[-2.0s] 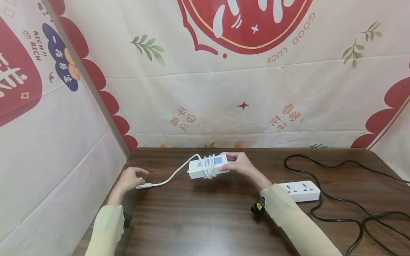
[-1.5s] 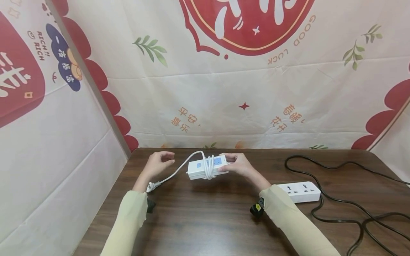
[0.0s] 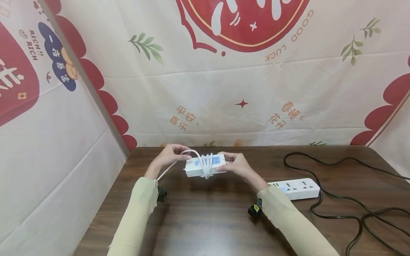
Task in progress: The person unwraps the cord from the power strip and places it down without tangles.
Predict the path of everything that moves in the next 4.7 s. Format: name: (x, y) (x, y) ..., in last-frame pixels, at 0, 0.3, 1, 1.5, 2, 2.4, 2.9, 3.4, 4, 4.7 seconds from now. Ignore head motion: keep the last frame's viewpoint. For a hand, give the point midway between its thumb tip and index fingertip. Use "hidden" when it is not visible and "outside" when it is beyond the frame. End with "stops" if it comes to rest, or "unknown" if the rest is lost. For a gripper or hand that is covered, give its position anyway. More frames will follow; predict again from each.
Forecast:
left hand: (196, 154) (194, 155) (190, 172) (183, 174) (176, 172) (171, 169) (163, 167) (153, 166) (160, 175) (186, 161)

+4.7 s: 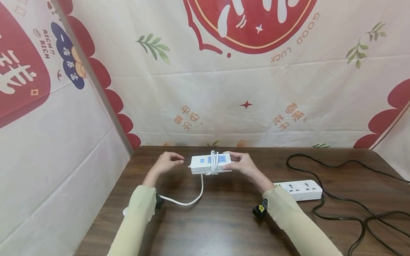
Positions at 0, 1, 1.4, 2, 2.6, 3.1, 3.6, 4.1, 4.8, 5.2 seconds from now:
left hand: (189, 160) (211, 160) (219, 161) (211, 155) (200, 154) (190, 158) (180, 162) (171, 162) (163, 157) (157, 156)

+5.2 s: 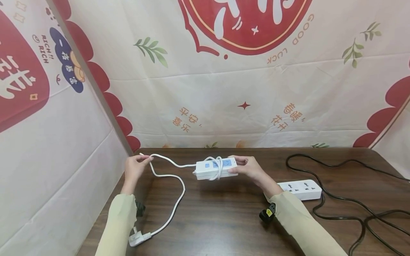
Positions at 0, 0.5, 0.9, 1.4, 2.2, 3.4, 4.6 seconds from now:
left hand: (157, 158) (145, 156) (139, 161) (133, 167) (132, 174) (203, 155) (206, 152)

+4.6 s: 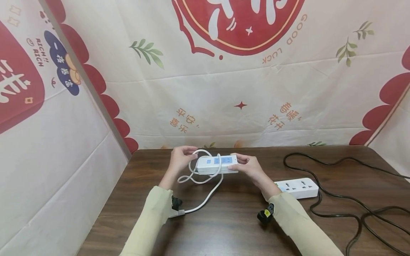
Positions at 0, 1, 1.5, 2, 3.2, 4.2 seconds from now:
left hand: (203, 153) (170, 164) (166, 165) (153, 166) (120, 175) (115, 179)
right hand: (236, 161) (237, 161) (238, 161) (245, 159) (241, 157) (232, 159)

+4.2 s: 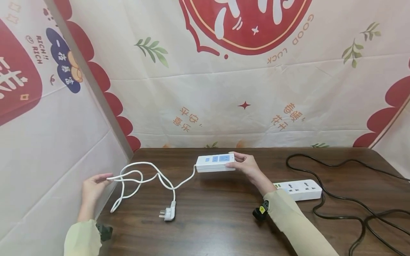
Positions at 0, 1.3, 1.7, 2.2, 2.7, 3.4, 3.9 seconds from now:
white power strip with blue sockets and white cord: (215, 163) (215, 162) (214, 162) (211, 159) (206, 156) (195, 158) (195, 159)
left hand: (117, 177) (171, 148) (193, 149) (202, 157) (200, 158) (191, 159) (190, 160)
right hand: (235, 159) (234, 157) (233, 157) (231, 154) (225, 152) (215, 155) (213, 157)

